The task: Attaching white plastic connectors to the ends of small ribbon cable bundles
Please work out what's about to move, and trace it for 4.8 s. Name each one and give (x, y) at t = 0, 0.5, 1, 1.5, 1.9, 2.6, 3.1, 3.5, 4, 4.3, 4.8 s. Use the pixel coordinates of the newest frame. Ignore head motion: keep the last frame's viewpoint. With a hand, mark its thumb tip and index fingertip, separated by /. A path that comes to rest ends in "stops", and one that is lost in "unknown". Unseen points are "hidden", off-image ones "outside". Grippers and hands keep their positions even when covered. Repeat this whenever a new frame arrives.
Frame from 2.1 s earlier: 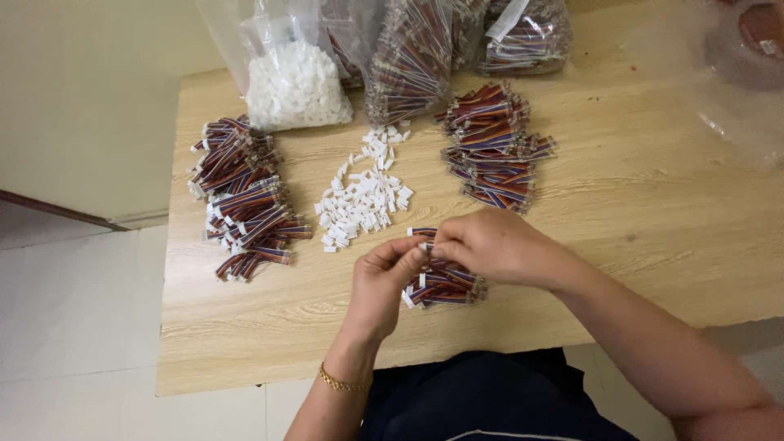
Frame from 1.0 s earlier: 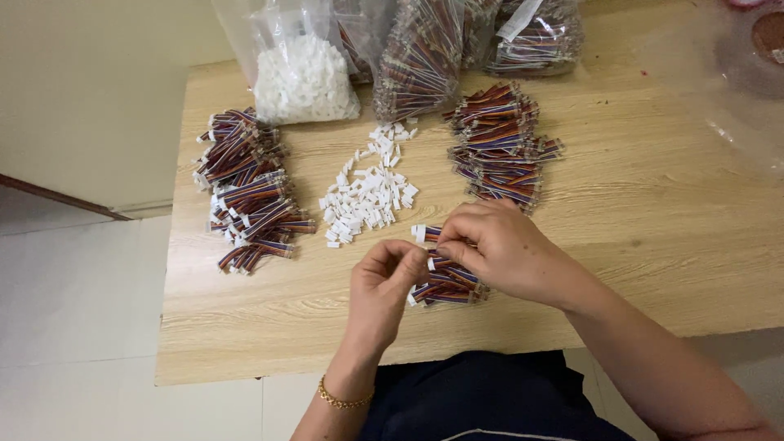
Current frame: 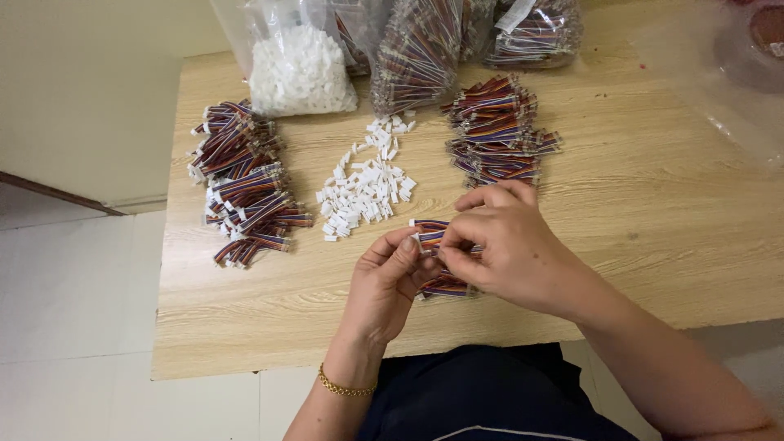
multicolored ribbon cable: (439, 243) (439, 242) (438, 239) (438, 240) (435, 241) (435, 238) (461, 246) (461, 246) hidden hidden hidden
multicolored ribbon cable: hidden hidden hidden hidden hidden hidden hidden (537, 143) (539, 117) (487, 195) (464, 213)
left hand: (411, 242)/(420, 231) (412, 240)/(420, 230) (409, 239)/(421, 231) (417, 241)/(422, 230) (416, 243)/(418, 231) (415, 247)/(416, 237) (411, 250)/(412, 243) (441, 206)/(439, 187) (490, 221)/(493, 202) (476, 207)/(469, 182) (464, 231)/(465, 232)
right hand: (443, 254)/(456, 255) (437, 249)/(455, 256) (439, 244)/(452, 250) (441, 243)/(451, 245) (437, 242)/(447, 244) (442, 244)/(441, 243) (515, 195)/(519, 185) (549, 149)/(542, 151) (559, 127)/(560, 104) (498, 191)/(496, 152) (473, 203)/(460, 170)

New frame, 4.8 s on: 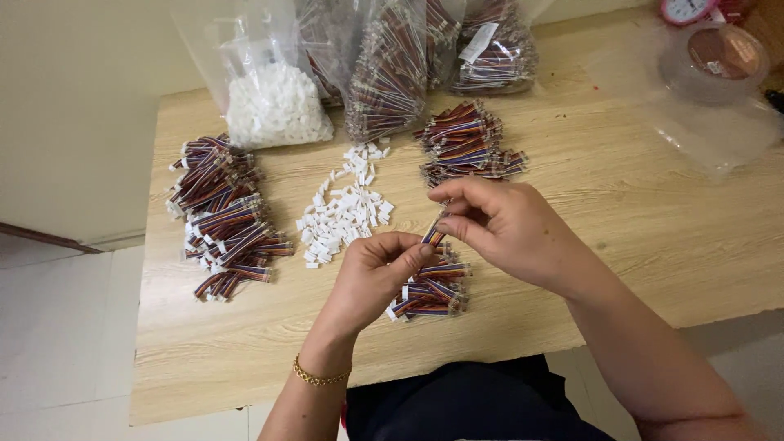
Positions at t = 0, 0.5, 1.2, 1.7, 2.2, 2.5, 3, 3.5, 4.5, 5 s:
multicolored ribbon cable: (435, 233) (435, 239) (440, 245) (426, 266) (415, 288) (424, 268) (427, 250) (426, 252) (423, 268) (422, 271)
white plastic connector: hidden hidden hidden hidden hidden hidden hidden (361, 241) (396, 265) (398, 275)
left hand: (437, 250)/(439, 250) (431, 253)/(437, 256) (416, 263)/(422, 267) (419, 273)/(420, 273) (408, 292)/(410, 293) (386, 261)/(385, 254) (370, 232)/(368, 236) (359, 243)/(365, 238) (392, 274)/(390, 259) (389, 271)/(398, 258)
right hand: (442, 223)/(428, 193) (443, 230)/(426, 210) (465, 226)/(460, 189) (421, 263)/(429, 266) (415, 288)/(423, 292) (420, 270)/(423, 274) (426, 254)/(423, 259) (419, 254)/(422, 263) (415, 275)/(419, 281) (419, 277)/(428, 286)

